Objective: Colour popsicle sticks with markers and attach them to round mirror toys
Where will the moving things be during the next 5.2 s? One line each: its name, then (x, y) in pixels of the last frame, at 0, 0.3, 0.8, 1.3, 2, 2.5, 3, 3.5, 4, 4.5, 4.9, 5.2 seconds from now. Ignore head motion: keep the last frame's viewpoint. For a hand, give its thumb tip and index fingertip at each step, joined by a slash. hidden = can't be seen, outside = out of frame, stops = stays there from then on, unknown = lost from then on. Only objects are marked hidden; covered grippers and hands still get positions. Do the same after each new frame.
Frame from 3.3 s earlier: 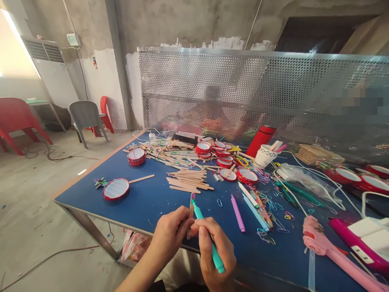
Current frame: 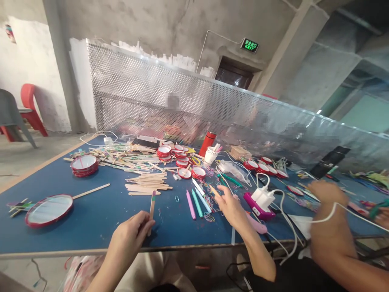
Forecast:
orange marker: hidden (210, 193) (201, 214) (177, 220) (164, 231) (167, 230) (166, 229) (167, 229) (168, 228) (170, 217) (179, 173) (189, 161)

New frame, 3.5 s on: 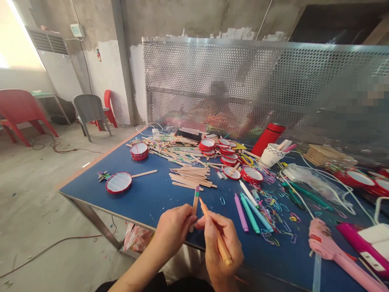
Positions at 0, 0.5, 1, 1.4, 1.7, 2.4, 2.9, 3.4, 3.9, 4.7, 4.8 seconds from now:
orange marker: (216, 232) (216, 231) (217, 220) (232, 171) (249, 157) hidden hidden hidden hidden hidden hidden
light blue marker: (260, 215) (260, 215) (260, 215) (260, 215) (260, 215) (260, 215) (260, 215) (260, 215) (249, 205) stops
right hand: (210, 219)/(205, 214) (211, 219)/(206, 215) (212, 214)/(208, 206) (227, 163)/(228, 162) (249, 162)/(243, 152) (286, 221)/(279, 216) (267, 200)/(262, 210) (257, 205)/(256, 214) (255, 210)/(255, 219) stops

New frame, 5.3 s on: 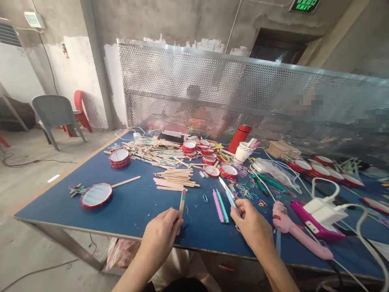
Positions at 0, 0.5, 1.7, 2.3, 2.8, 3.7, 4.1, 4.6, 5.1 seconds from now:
light blue marker: (231, 200) (232, 203) (231, 210) stops
white marker: (227, 189) (227, 189) (227, 189) (226, 188) (229, 203) stops
left hand: (175, 215)/(176, 230) (176, 213)/(176, 226) (179, 213)/(177, 225) (178, 212)/(177, 226) (180, 212)/(179, 223) (183, 214)/(179, 221) (184, 219)/(177, 216) unknown
right hand: (233, 207)/(234, 205) (232, 206)/(231, 202) (263, 196)/(254, 195) (234, 195)/(233, 198) (239, 211)/(241, 218) (238, 210)/(237, 216) (276, 218)/(263, 212) (280, 224)/(268, 221) (257, 222)/(252, 223)

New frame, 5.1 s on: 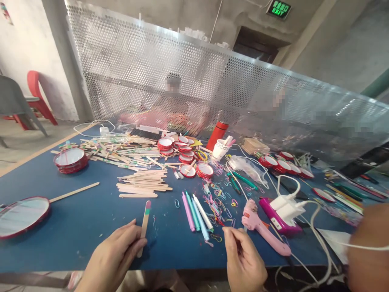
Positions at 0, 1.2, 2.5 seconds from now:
left hand: (146, 240)/(139, 250) (142, 236)/(138, 259) (142, 235)/(137, 256)
right hand: (227, 232)/(222, 232) (204, 234)/(205, 232) (207, 227)/(211, 230)

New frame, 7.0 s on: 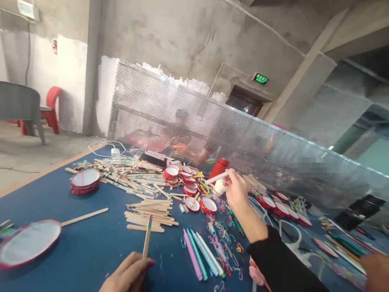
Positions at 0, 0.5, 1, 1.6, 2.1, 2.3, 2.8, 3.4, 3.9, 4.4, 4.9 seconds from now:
popsicle stick with coloured stripes: hidden (148, 247) (148, 248) (149, 248) (148, 247) (148, 248) (149, 249) (145, 252) stops
white marker with pale pink tip: (218, 177) (162, 261) (165, 263) (166, 264) (165, 263) (165, 262) (165, 264) (162, 266) stops
pale pink marker cap: (229, 172) (177, 243) (184, 245) (186, 247) (185, 246) (185, 244) (185, 247) (205, 235) (190, 243) (189, 245) (187, 246)
right hand: (229, 165)/(226, 171) (178, 235)/(172, 237) (191, 238)/(179, 240) (195, 238)/(181, 244) (191, 241)/(178, 244) (180, 247)/(178, 242) (180, 247)/(175, 248) (208, 223)/(213, 241) (194, 237)/(190, 240) (193, 240)/(187, 238) (192, 241)/(184, 239)

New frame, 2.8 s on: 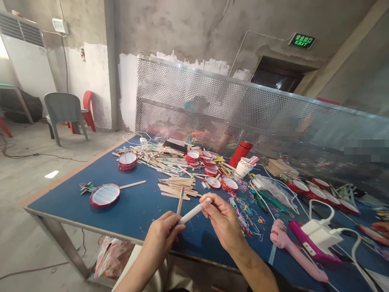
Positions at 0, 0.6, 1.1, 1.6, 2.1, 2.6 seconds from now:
pale pink marker cap: (208, 201) (225, 196) (212, 200) (211, 202) (209, 201) (206, 203)
right hand: (204, 200)/(200, 203) (227, 186)/(232, 201) (215, 195)/(212, 199) (215, 197)/(209, 198) (213, 197)/(207, 198) (201, 201)/(200, 206)

